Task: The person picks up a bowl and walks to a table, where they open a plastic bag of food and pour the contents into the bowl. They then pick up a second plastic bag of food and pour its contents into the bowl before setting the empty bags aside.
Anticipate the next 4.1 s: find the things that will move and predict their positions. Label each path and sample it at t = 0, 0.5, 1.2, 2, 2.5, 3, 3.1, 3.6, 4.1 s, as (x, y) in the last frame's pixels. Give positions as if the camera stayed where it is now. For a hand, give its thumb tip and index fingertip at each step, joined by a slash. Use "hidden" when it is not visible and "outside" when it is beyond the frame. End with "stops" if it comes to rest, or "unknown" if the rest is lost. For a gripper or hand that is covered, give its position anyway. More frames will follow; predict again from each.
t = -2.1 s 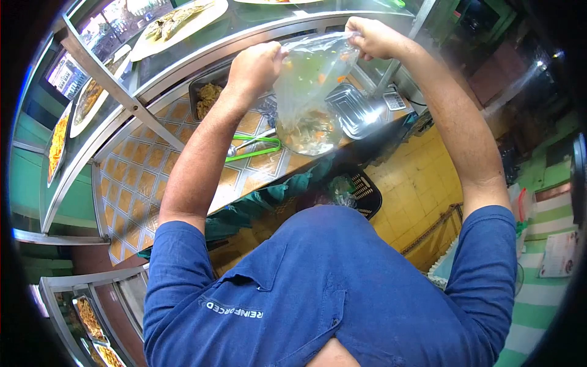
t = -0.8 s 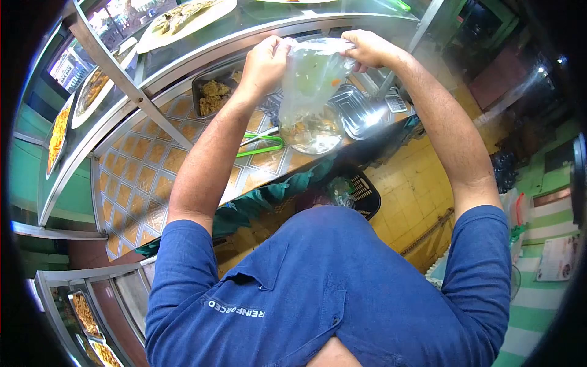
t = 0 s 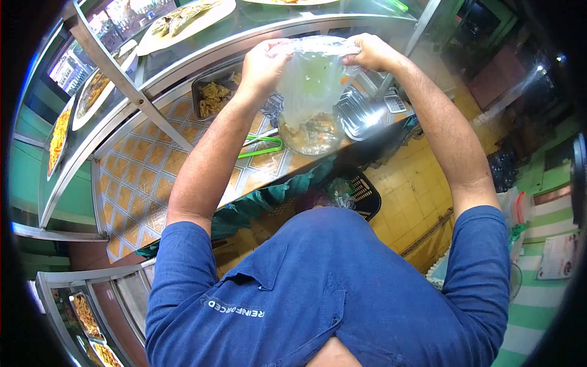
clear plastic bag: (312, 84) (306, 86) (302, 92) (301, 90) (310, 87) (321, 92) (320, 90) (319, 85) (321, 90)
left hand: (291, 52)/(289, 46) (276, 46)/(279, 55) (271, 58)/(268, 58) (261, 54)/(257, 64) (296, 51)/(303, 49) (309, 61)/(305, 51) (296, 94)/(288, 84) (308, 122)/(301, 119) (292, 117)/(293, 114)
right hand: (346, 59)/(345, 54) (345, 85)/(338, 68) (337, 75)/(335, 68) (336, 66)/(336, 58) (342, 68)/(331, 56) (332, 68)/(331, 60) (334, 63)/(332, 58) (333, 54)/(330, 52) (341, 58)/(339, 54)

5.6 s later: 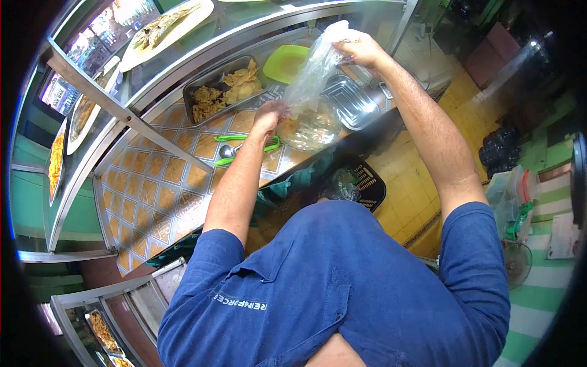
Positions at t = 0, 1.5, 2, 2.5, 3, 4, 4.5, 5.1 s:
clear plastic bag: (312, 79) (309, 74) (304, 73) (302, 79) (301, 83) (306, 65) (341, 121) (346, 134)
left hand: (285, 106)/(288, 105) (277, 106)/(278, 103) (299, 57)/(291, 46) (269, 57)/(264, 61) (285, 60)/(284, 60) (281, 123)/(291, 127) (298, 113)/(347, 98) (336, 125)/(338, 119)
right hand: (332, 43)/(330, 40) (336, 45)/(328, 34) (319, 39)/(313, 36) (338, 38)/(340, 39) (320, 49)/(317, 32) (332, 33)/(338, 32) (376, 147)/(375, 137) (396, 151)/(393, 145)

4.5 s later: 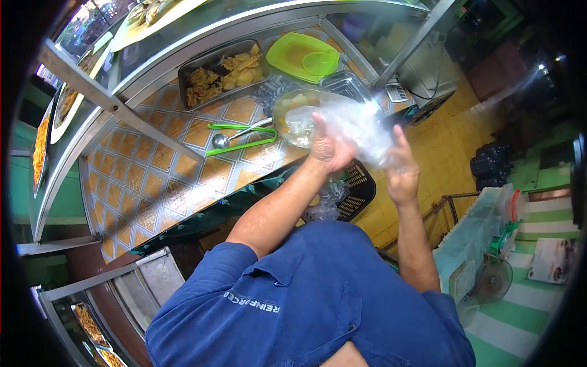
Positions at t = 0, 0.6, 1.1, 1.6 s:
clear plastic bag: (350, 128) (350, 138) (343, 136) (338, 136)
left hand: (307, 116)/(359, 104) (340, 128)/(343, 120) (326, 120)/(326, 113) (327, 123)/(330, 113)
right hand: (382, 160)/(384, 150) (398, 162)/(395, 155) (387, 156)/(385, 142) (374, 167)/(376, 147)

